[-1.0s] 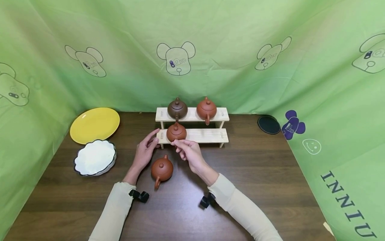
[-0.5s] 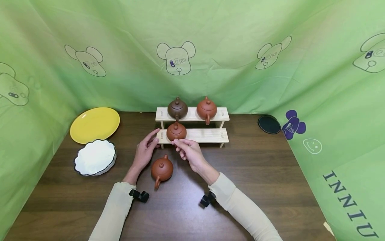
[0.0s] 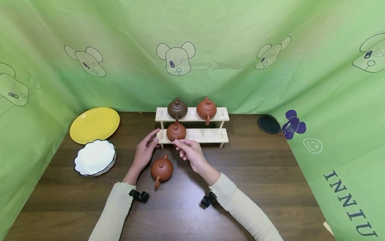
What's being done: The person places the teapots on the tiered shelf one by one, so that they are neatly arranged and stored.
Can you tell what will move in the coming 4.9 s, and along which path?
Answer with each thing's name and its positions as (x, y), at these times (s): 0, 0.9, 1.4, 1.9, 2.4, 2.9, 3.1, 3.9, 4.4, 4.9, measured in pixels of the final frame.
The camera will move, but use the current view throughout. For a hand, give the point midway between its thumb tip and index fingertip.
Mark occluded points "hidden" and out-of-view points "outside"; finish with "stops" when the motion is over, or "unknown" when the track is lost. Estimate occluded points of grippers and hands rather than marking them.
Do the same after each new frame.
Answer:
right hand: (175, 143) (183, 153) (178, 168) (171, 182) (165, 187) (160, 189) (159, 189) (166, 188) (164, 188) (166, 184)

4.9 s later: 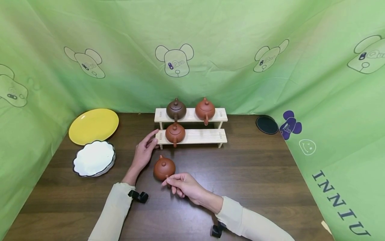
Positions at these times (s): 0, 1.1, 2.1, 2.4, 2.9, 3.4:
reddish-brown clay teapot: (164, 169) (181, 166) (205, 144) (205, 141) (203, 135) (203, 133)
right hand: (165, 185) (185, 182) (206, 157) (206, 153) (204, 147) (203, 144)

